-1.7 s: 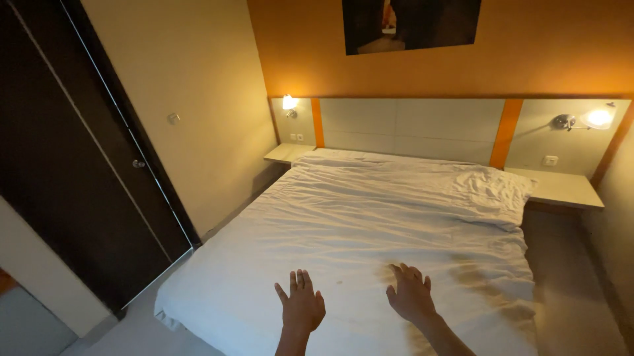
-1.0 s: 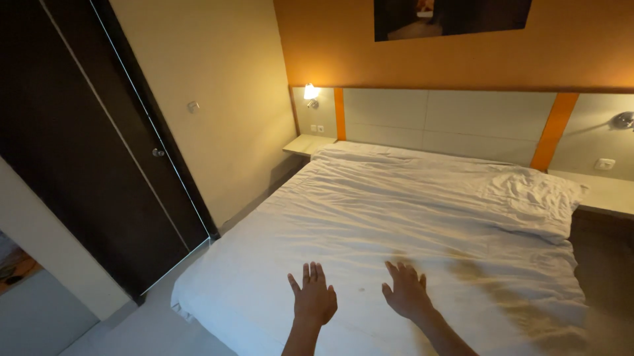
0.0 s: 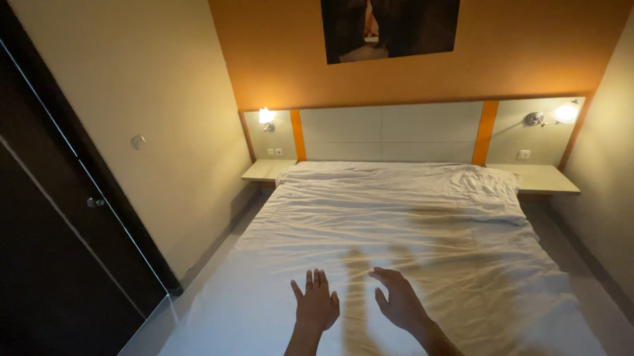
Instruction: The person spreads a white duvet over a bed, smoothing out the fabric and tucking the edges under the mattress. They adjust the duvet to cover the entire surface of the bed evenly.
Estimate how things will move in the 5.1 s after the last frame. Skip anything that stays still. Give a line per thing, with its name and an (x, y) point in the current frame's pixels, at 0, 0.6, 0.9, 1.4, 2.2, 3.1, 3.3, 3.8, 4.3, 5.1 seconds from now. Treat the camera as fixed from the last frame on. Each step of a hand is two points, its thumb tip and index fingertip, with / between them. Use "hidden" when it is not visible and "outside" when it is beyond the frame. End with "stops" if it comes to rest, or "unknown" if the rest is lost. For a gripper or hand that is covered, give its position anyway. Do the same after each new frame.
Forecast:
left hand: (333, 293)/(319, 271) (300, 286)/(285, 266) (287, 284)/(274, 264) (262, 273)/(260, 253) (260, 284)/(256, 264) (240, 304)/(241, 280) (242, 296)/(244, 273) (239, 299)/(242, 277) (224, 321)/(224, 296) (206, 355)/(206, 332)
right hand: (375, 291)/(371, 272) (341, 276)/(337, 258) (328, 276)/(324, 260) (312, 269)/(312, 246) (314, 281)/(314, 257) (291, 308)/(294, 287) (287, 308)/(291, 287) (284, 308)/(290, 288) (278, 310)/(284, 293) (263, 342)/(272, 320)

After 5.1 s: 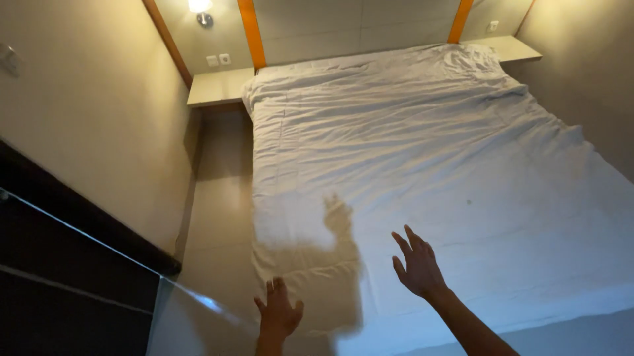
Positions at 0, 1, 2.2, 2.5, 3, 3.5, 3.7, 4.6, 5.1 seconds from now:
white duvet: (396, 133) (396, 133) (386, 194) (383, 193) (386, 188) (389, 191) (391, 196) (392, 203) (393, 205)
left hand: (300, 300)/(278, 277) (322, 304)/(302, 291) (301, 265)/(289, 250) (295, 260)/(290, 250) (297, 271)/(292, 258) (298, 269)/(295, 260) (303, 275)/(300, 265) (308, 283)/(304, 273) (309, 287)/(304, 276)
right hand: (394, 257)/(394, 231) (371, 301)/(372, 283) (345, 263)/(348, 243) (347, 253)/(344, 242) (351, 265)/(348, 252) (354, 257)/(352, 247) (357, 263)/(356, 253) (363, 275)/(364, 267) (362, 279)/(362, 268)

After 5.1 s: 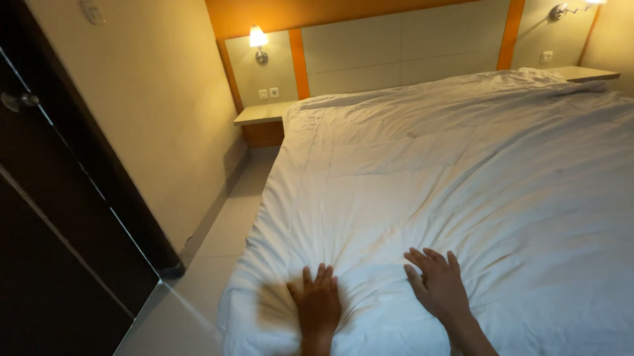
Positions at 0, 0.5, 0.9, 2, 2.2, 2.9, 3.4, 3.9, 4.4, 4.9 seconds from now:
white duvet: (446, 160) (428, 157) (416, 157) (396, 164) (393, 165) (406, 169) (402, 172) (398, 179) (392, 176) (388, 174)
left hand: (334, 280)/(328, 268) (336, 279)/(317, 255) (313, 252)/(295, 236) (305, 262)/(299, 248) (313, 263)/(303, 244) (330, 278)/(334, 264) (340, 298)/(346, 285) (337, 298)/(341, 283) (278, 285)/(254, 271) (272, 281)/(249, 267)
right hand: (408, 269)/(408, 258) (391, 250)/(402, 233) (355, 235)/(362, 217) (356, 258)/(360, 238) (351, 267)/(355, 242) (358, 259)/(356, 254) (371, 279)/(366, 273) (366, 279)/(364, 275) (280, 312)/(286, 282) (260, 350)/(265, 303)

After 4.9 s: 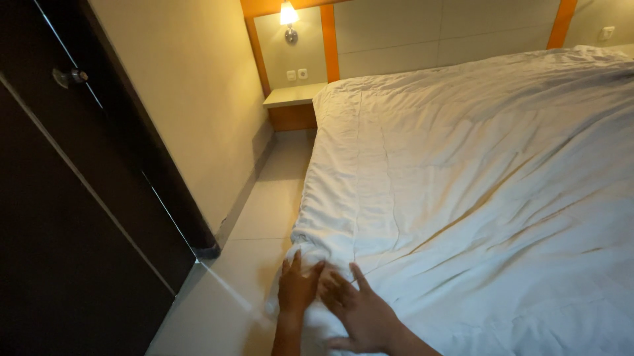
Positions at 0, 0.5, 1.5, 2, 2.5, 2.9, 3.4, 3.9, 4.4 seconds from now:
white duvet: (464, 153) (470, 159) (469, 159) (465, 158) (479, 157) (511, 154) (506, 156) (513, 156) (514, 164)
left hand: (323, 264)/(296, 250) (323, 268)/(294, 250) (297, 276)/(285, 267) (284, 275)/(283, 278) (376, 257)/(354, 242) (504, 274)/(468, 242) (556, 294)/(529, 252) (603, 327)/(598, 306) outside
right hand: (324, 338)/(324, 288) (322, 337)/(311, 310) outside outside (409, 303)/(395, 271) (557, 275)/(554, 251) (608, 281)/(608, 261) outside outside

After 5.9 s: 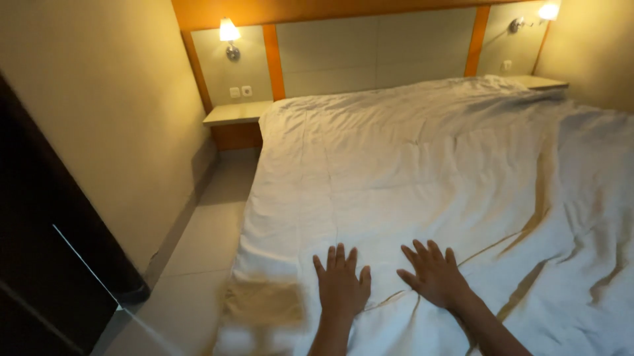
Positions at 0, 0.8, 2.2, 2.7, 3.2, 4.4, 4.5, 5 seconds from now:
white duvet: (408, 166) (423, 171) (419, 166) (449, 157) (470, 149) (463, 153) stops
left hand: (367, 267)/(352, 248) (376, 284)/(360, 260) (372, 286)/(356, 260) (449, 268)/(432, 248) (522, 249)/(497, 226) (558, 270)/(523, 233) (557, 271)/(523, 234) (548, 260)/(500, 225)
right hand: (402, 273)/(407, 246) (414, 287)/(419, 257) (417, 296)/(421, 266) (463, 276)/(446, 255) (527, 254)/(508, 231) (538, 237)/(551, 220) (539, 238)/(550, 220) (534, 240)/(542, 222)

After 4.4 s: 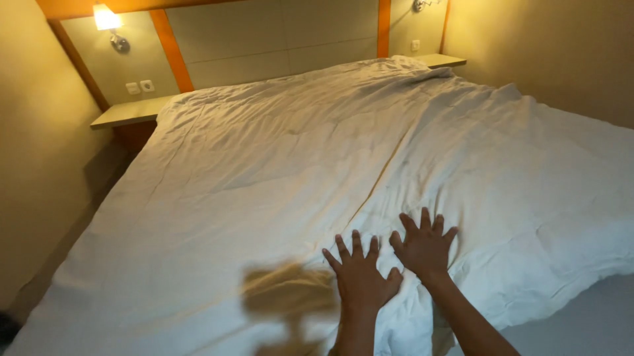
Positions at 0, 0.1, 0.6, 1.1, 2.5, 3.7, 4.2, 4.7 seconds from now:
white duvet: (317, 158) (313, 158) (315, 157) (349, 143) (361, 137) (375, 144) (380, 147) (395, 140)
left hand: (397, 272)/(372, 237) (396, 274)/(372, 238) (390, 263)/(353, 231) (383, 251)/(371, 232) (418, 237)/(392, 216) (432, 264)/(422, 244) (440, 262)/(422, 241) (504, 249)/(471, 219)
right hand: (393, 235)/(406, 215) (393, 236)/(404, 216) (389, 238)/(397, 218) (429, 249)/(412, 224) (423, 237)/(419, 212) (448, 253)/(434, 241) (453, 258)/(439, 240) (492, 228)/(482, 204)

